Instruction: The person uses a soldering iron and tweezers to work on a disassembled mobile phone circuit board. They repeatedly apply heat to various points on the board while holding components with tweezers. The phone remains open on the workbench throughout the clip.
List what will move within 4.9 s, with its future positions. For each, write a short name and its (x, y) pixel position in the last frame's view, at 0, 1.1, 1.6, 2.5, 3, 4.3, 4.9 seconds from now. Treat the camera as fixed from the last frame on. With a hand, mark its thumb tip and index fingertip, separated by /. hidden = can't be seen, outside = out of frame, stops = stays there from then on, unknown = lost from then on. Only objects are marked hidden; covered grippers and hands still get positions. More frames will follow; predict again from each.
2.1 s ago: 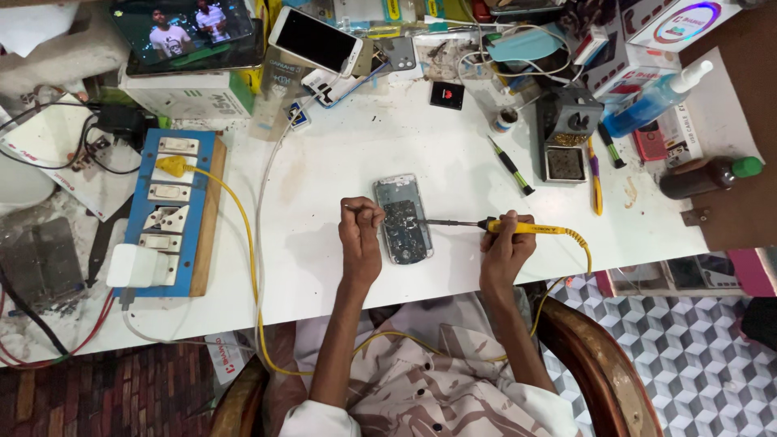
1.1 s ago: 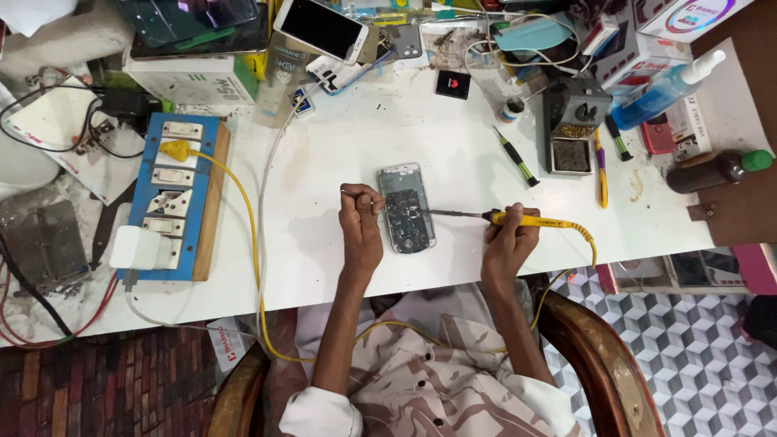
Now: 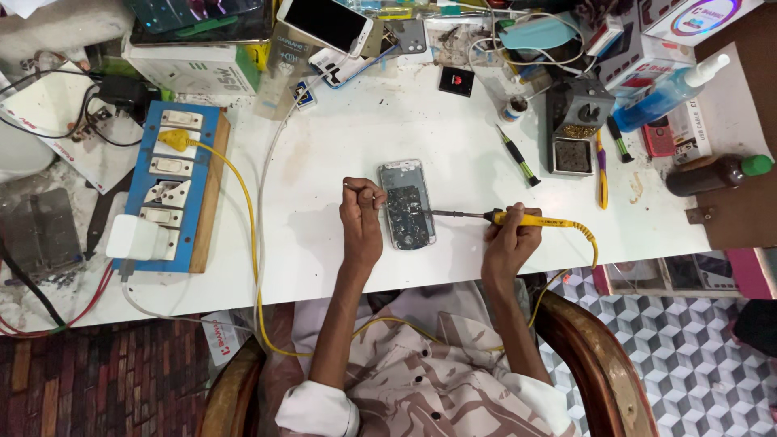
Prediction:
left hand: (366, 186)/(374, 194) (363, 185)/(371, 193) (366, 186)/(372, 194) (368, 188)/(372, 191) (373, 190)/(377, 194) (373, 187)/(376, 174) (370, 190)/(364, 170)

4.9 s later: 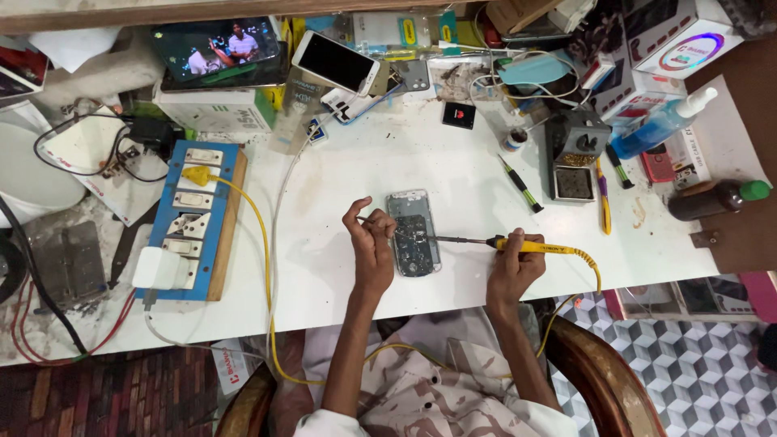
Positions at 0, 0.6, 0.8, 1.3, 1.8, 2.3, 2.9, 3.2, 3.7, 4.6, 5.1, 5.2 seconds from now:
yellow soldering iron: (503, 244) (507, 246) (505, 244) (511, 247) (507, 251) (509, 252) (504, 253) (504, 257) (508, 258) (502, 270) (508, 260) (512, 260)
right hand: (519, 231)/(509, 242) (529, 232)/(515, 242) (525, 231)/(514, 243) (530, 232)/(518, 245) (524, 238)/(514, 248) (526, 238)/(516, 247) (513, 240)/(506, 249) (512, 246)/(511, 255) (520, 247)/(516, 255) (505, 256)/(509, 266) (521, 249)/(515, 259) (525, 247)/(517, 257)

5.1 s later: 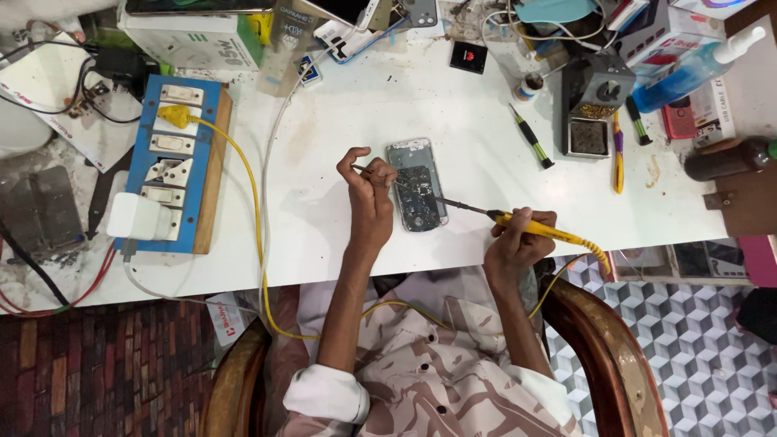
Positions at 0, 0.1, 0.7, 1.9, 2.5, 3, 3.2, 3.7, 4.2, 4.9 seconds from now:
yellow soldering iron: (511, 220) (515, 220) (514, 209) (517, 203) (516, 196) (513, 195) (512, 194) (509, 194) (512, 198) (513, 207)
left hand: (379, 165)/(370, 152) (379, 165)/(370, 152) (379, 165)/(371, 154) (378, 164)/(370, 153) (374, 161)/(364, 151) (373, 159)/(364, 149) (373, 158)/(364, 150) (373, 158)/(364, 150) (372, 159)/(364, 152) (366, 156)/(359, 148)
right hand: (525, 208)/(518, 218) (529, 206)/(520, 217) (534, 194)/(520, 212) (538, 188)/(524, 203) (538, 182)/(524, 196) (535, 181)/(518, 193) (533, 180)/(519, 192) (526, 179)/(515, 192) (530, 185)/(518, 195) (529, 192)/(519, 206)

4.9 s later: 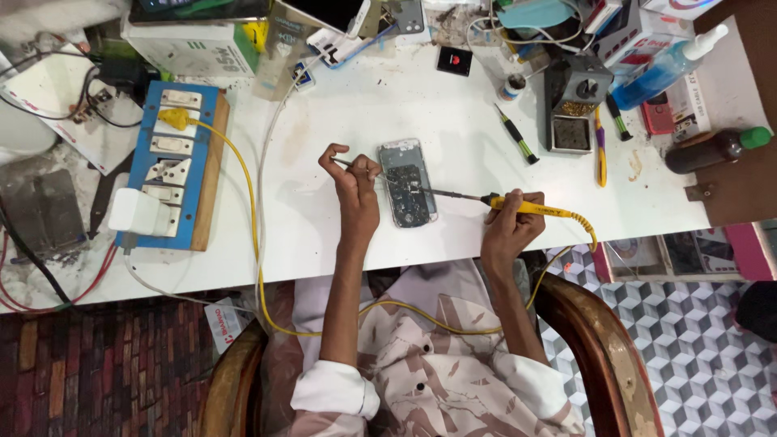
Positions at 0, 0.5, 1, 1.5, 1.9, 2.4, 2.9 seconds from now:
right hand: (517, 189)/(509, 203) (532, 190)/(517, 205) (531, 191)/(513, 194) (513, 194)/(511, 195) (528, 187)/(517, 204) (530, 190)/(524, 203) (522, 196)/(524, 197)

